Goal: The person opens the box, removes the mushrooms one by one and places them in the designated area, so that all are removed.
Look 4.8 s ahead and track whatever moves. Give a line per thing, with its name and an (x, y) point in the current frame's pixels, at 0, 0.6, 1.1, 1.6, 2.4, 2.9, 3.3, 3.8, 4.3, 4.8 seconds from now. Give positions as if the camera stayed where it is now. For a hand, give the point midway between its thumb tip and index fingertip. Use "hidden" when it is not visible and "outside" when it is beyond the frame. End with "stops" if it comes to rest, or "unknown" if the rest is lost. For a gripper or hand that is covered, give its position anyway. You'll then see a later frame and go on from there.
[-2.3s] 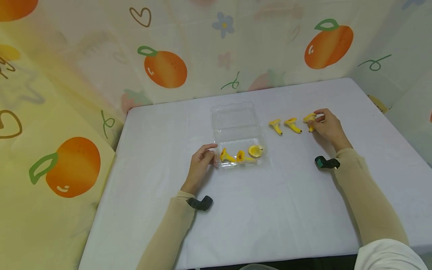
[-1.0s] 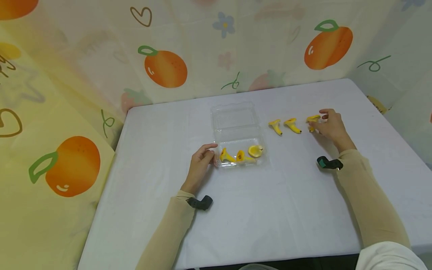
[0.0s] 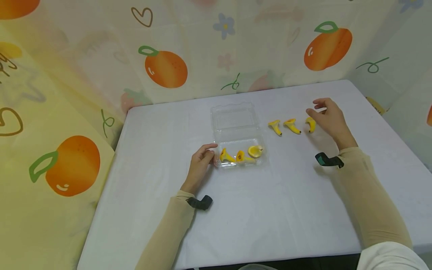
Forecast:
right hand: (305, 106) (298, 100) (290, 100) (280, 103) (268, 112) (261, 119) (255, 124) (251, 132) (250, 137) (249, 140)

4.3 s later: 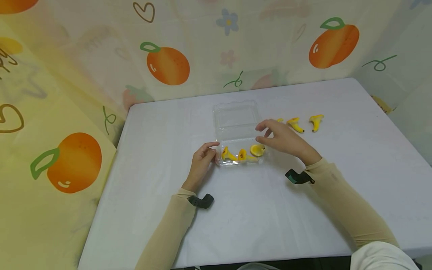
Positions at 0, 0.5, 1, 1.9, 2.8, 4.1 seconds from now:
right hand: (253, 135) (251, 139) (250, 143) (246, 148) (248, 149) (251, 142)

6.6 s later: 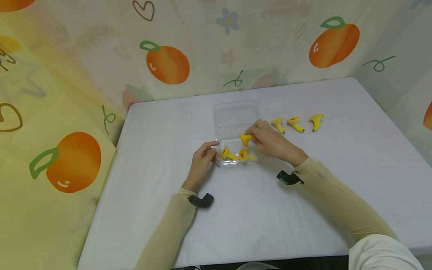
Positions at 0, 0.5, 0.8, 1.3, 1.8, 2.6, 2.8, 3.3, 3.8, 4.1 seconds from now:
deep yellow chanterelle mushroom: (247, 139) (246, 135) (247, 132) (250, 129) (253, 126) (263, 123) (267, 122) (276, 122) (282, 124) (285, 125)
right hand: (245, 137) (244, 136) (245, 135) (248, 131) (251, 129) (261, 126) (265, 125) (273, 126) (280, 127) (284, 128)

